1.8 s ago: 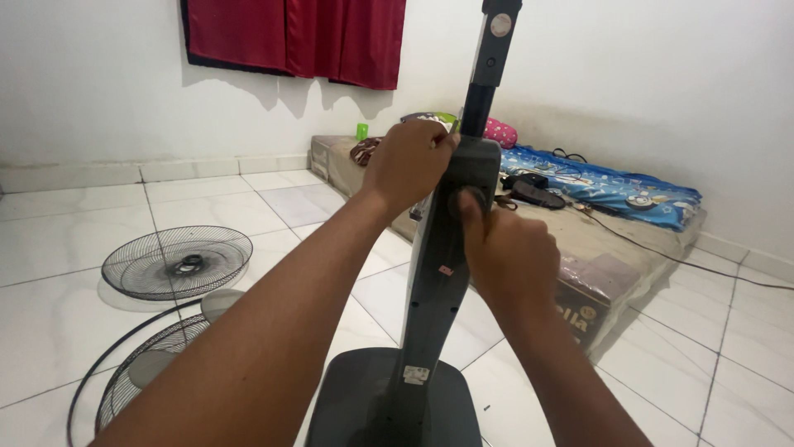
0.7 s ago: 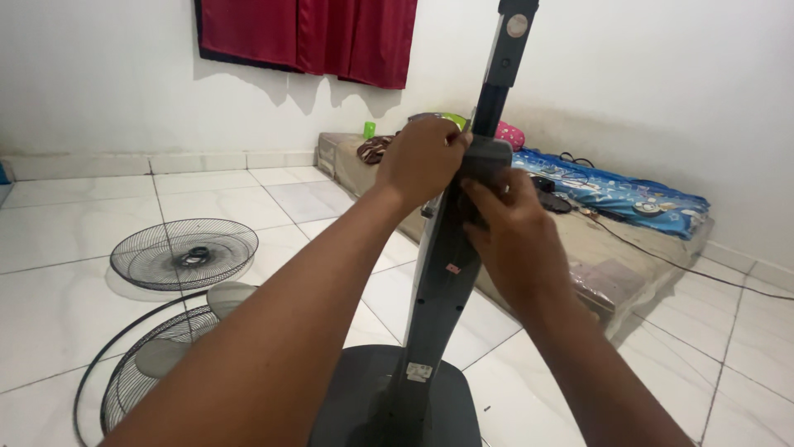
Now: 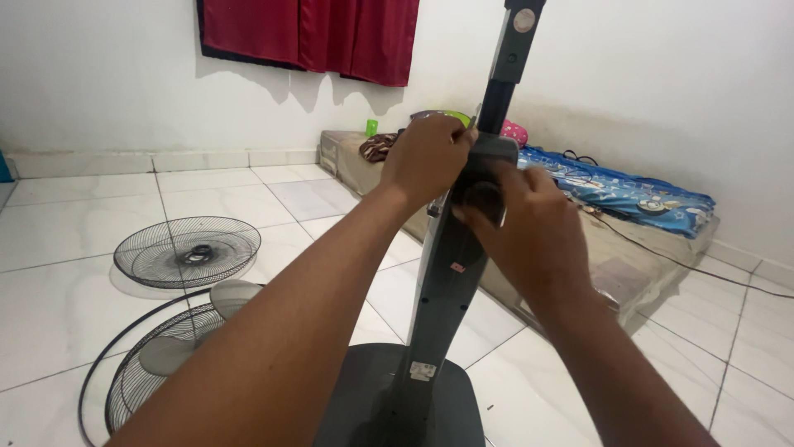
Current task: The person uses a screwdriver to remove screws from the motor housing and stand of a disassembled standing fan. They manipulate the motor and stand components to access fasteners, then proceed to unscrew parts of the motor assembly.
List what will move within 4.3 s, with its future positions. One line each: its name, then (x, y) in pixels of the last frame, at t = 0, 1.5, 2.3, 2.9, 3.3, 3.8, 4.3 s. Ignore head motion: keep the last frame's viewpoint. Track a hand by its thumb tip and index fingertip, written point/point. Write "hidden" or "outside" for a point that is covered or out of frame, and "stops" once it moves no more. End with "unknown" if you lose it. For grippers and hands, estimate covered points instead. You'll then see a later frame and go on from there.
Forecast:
clear-handled screwdriver: (471, 124) (465, 130) (465, 129) (463, 132) (458, 132) (463, 139) (472, 147)
left hand: (473, 129)/(460, 146) (469, 132)/(456, 154) (467, 133)/(451, 153) (467, 139)/(452, 156) (459, 140)/(443, 162) (467, 148)/(453, 165) (472, 157)/(456, 172)
right hand: (468, 217)/(496, 182) (484, 175)/(464, 226) (480, 181)/(496, 235) (462, 193)/(495, 212) (501, 175)/(477, 222) (491, 160)/(471, 196) (486, 165)/(478, 196)

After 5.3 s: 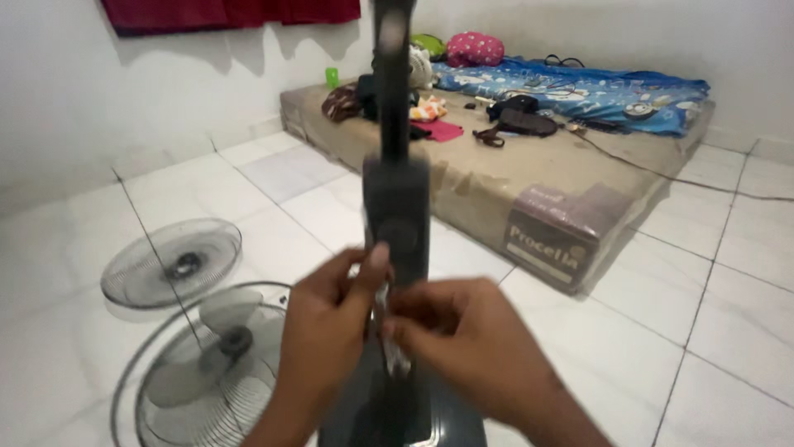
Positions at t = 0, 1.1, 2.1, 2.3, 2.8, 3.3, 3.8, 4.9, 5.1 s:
dark gray standing fan body: (397, 248) (397, 248) (359, 271) (365, 270) (368, 261) (378, 254) (380, 232) (422, 40) (431, 20)
clear-handled screwdriver: (386, 317) hidden outside outside outside outside outside outside outside

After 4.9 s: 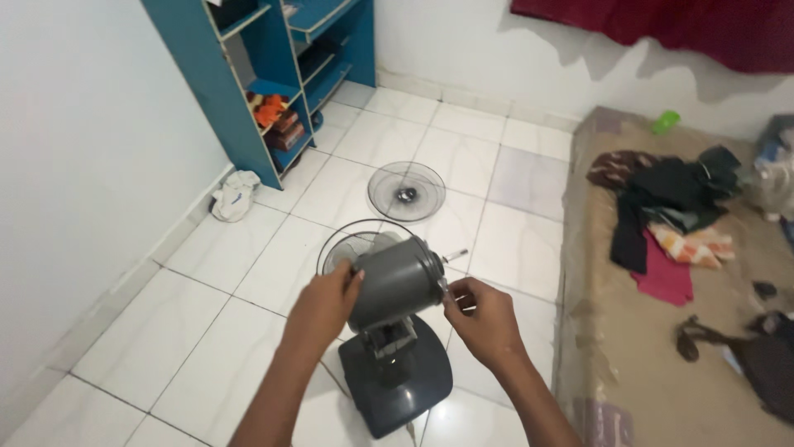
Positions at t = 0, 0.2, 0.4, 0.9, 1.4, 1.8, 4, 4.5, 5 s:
clear-handled screwdriver: (444, 287) (445, 279) (459, 282) (479, 295) (476, 273) (478, 267) hidden hidden hidden
left hand: (361, 272)/(350, 275) (361, 276)/(346, 284) (356, 301)/(349, 309) (406, 404)/(405, 406) (391, 333)/(429, 279) (403, 330)/(429, 292) unknown
right hand: (445, 298)/(448, 290) (446, 289)/(449, 282) (461, 290)/(460, 282) (496, 302)/(486, 290) (471, 260)/(456, 272) (481, 262)/(465, 270) unknown

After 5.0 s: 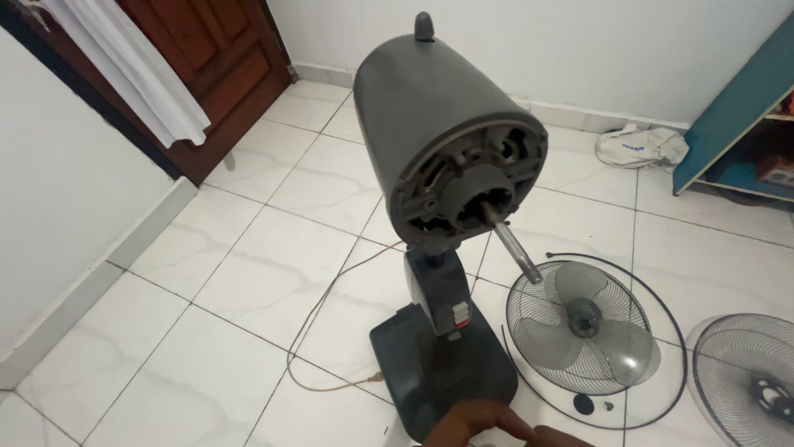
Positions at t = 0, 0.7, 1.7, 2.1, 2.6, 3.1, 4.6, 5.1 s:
dark gray standing fan body: (440, 230) (440, 230) (440, 230) (440, 230) (440, 230) (440, 230) (440, 230) (394, 237)
clear-handled screwdriver: hidden hidden (477, 397) (505, 384) (514, 383) (491, 357) (584, 284) (489, 186)
small metal screw: hidden hidden (454, 361) (486, 350) (493, 337) (484, 337) (488, 258) (420, 183)
left hand: (494, 426)/(515, 422) (471, 435)/(477, 440) (434, 353)/(465, 357) (476, 348)/(502, 358) (479, 333)/(507, 348) (482, 345)/(501, 361) (374, 203)/(348, 108) (369, 174)/(369, 112)
right hand: outside/(491, 419) outside/(516, 412) (466, 431)/(463, 387) (508, 420)/(503, 374) (516, 419)/(510, 367) (508, 410)/(493, 345) (498, 276)/(513, 263) (423, 200)/(433, 187)

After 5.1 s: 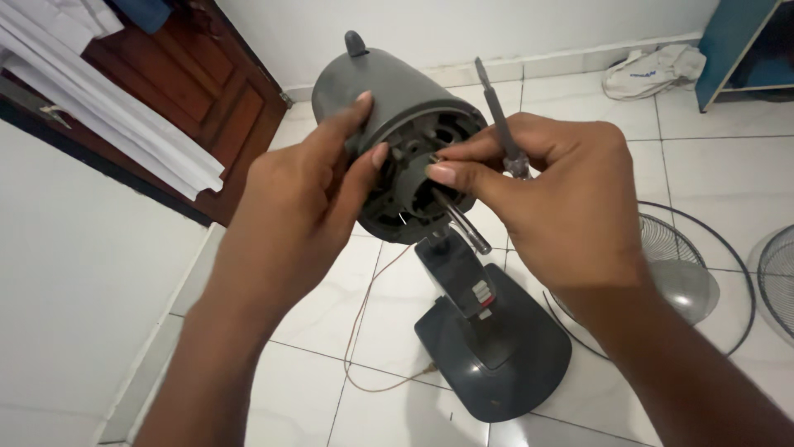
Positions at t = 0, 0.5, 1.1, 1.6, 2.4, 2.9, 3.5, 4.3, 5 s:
dark gray standing fan body: (424, 223) (424, 214) (395, 226) (377, 238) (388, 241) (411, 259) (426, 261) (419, 266) (381, 249)
clear-handled screwdriver: (509, 143) (509, 138) (513, 125) (508, 132) (513, 235) (502, 231) (500, 226) (492, 232) (510, 207)
small metal screw: (434, 158) (433, 154) (430, 150) (422, 153) (419, 153) (424, 155) (428, 156) (421, 161) (417, 156)
left hand: (381, 161)/(368, 99) (380, 164)/(369, 100) (399, 161)/(385, 90) (394, 158)/(378, 90) (385, 154)/(370, 94) (389, 159)/(376, 97) (395, 162)/(382, 100) (390, 162)/(377, 100) (392, 156)/(376, 94)
right hand: (442, 174)/(450, 160) (443, 167)/(448, 153) (441, 165)/(450, 148) (438, 159)/(459, 151) (525, 262)/(512, 216) (515, 259)/(506, 207) (508, 252)/(521, 212) (511, 263)/(525, 231) (524, 237)/(554, 221)

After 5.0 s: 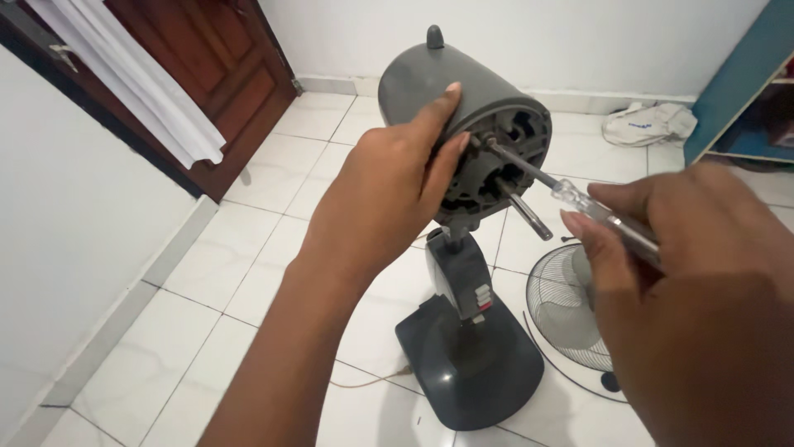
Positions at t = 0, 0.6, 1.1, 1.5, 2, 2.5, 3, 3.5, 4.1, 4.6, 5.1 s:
dark gray standing fan body: (464, 211) (454, 218) (458, 216) (457, 218) (459, 214) (470, 226) (470, 224) (464, 218) (467, 217) (469, 223) (463, 227)
clear-handled screwdriver: (568, 194) (556, 197) (544, 192) (533, 198) (521, 197) (550, 216) (550, 220) (540, 212) (548, 222) (545, 229) (541, 233)
small metal screw: (490, 142) (487, 145) (482, 147) (468, 148) (471, 152) (479, 159) (483, 155) (477, 155) (482, 158) (483, 165) (476, 171)
left hand: (464, 141)/(456, 86) (457, 142)/(452, 87) (457, 149)/(452, 90) (446, 153)/(435, 95) (448, 155)/(438, 102) (454, 172)/(445, 108) (456, 171)/(447, 106) (451, 174)/(441, 108) (456, 176)/(445, 108) (458, 180)/(448, 114) (449, 176)/(437, 112)
right hand: (579, 219)/(605, 210) (579, 237)/(609, 235) (557, 219)/(589, 235) (539, 220)/(565, 221) (534, 220)/(550, 244) (543, 226)/(576, 236) (552, 236)/(575, 244) (554, 231)/(570, 232) (545, 239)/(573, 246) (533, 237)/(558, 256) (529, 238)/(557, 251)

